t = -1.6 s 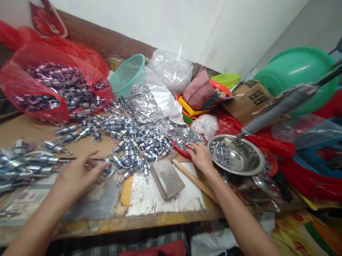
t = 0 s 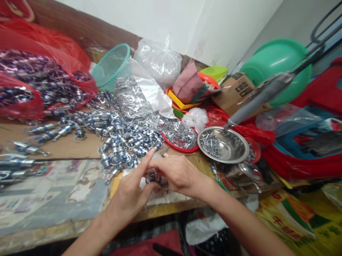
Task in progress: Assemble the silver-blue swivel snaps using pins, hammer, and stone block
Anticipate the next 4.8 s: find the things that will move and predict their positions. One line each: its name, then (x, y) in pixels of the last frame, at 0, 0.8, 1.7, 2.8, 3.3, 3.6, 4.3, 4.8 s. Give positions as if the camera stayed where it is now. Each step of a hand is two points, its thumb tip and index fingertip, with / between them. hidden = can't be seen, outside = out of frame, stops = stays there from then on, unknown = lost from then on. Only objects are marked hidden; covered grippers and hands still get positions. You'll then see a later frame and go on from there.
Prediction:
silver-blue swivel snap: (154, 178) (158, 178) (157, 185) (153, 184) stops
small wooden-handled hammer: (165, 153) (165, 153) (165, 153) (165, 153) (165, 153) (165, 153) (183, 170) (191, 177)
left hand: (154, 180)/(152, 150) (153, 179)/(154, 180) (159, 189)/(152, 167) (152, 181)/(146, 172) (151, 182)/(144, 172) (151, 183)/(145, 173) (151, 184)/(144, 170) (152, 183)/(144, 170)
right hand: (159, 174)/(148, 170) (165, 190)/(156, 189) (159, 189)/(160, 187) (160, 169)/(159, 170) (159, 184)/(149, 185) (160, 186)/(150, 185) (180, 168)/(177, 160) (194, 184)/(189, 168)

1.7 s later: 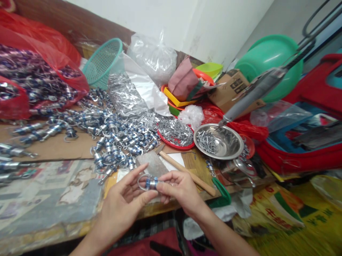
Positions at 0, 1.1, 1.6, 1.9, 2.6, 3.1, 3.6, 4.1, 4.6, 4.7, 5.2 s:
small wooden-handled hammer: (187, 172) (187, 172) (187, 172) (187, 172) (179, 168) (186, 174) (183, 193) (183, 164) (187, 166) stops
left hand: (154, 188)/(147, 166) (146, 181)/(141, 172) (146, 181)/(138, 172) (146, 183)/(139, 173) (146, 183)/(139, 169) (147, 183)/(139, 169) (146, 183)/(139, 169) (146, 182)/(147, 182) (147, 183)/(151, 174) (146, 183)/(150, 174) (147, 184)/(153, 182)
right hand: (154, 188)/(155, 186) (155, 168)/(154, 169) (154, 183)/(143, 184) (155, 185)/(144, 184) (175, 166)/(172, 158) (189, 182)/(184, 166) (191, 200)/(175, 186) (174, 170)/(166, 167) (166, 168)/(160, 167) (154, 175)/(148, 175) (155, 184)/(149, 182)

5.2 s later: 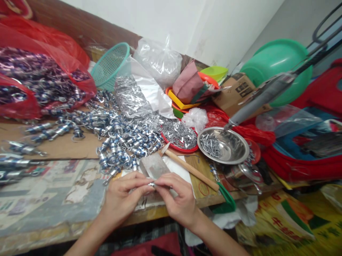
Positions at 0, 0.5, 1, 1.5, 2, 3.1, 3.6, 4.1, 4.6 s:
silver-blue swivel snap: (152, 185) (154, 185) (149, 190) (149, 192) (152, 185) stops
left hand: (151, 186)/(157, 184) (150, 181)/(151, 186) (149, 182)/(149, 187) (147, 184)/(147, 192) (152, 181)/(147, 166) (150, 179)/(142, 164) stops
right hand: (159, 186)/(154, 185) (166, 195)/(153, 192) (160, 196)/(149, 191) (162, 196)/(150, 194) (174, 153)/(169, 152) (157, 178)/(152, 181) (152, 176)/(147, 177) (153, 170)/(148, 166) (184, 171)/(181, 162)

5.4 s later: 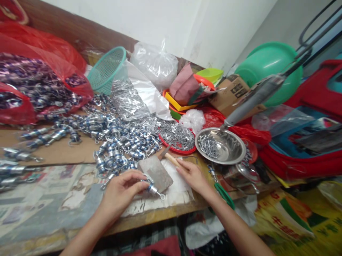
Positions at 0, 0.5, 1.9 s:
left hand: (147, 183)/(147, 183) (151, 185)/(153, 183) (151, 190)/(151, 192)
right hand: (178, 168)/(174, 158) (178, 140)/(176, 141) (165, 201)/(153, 198)

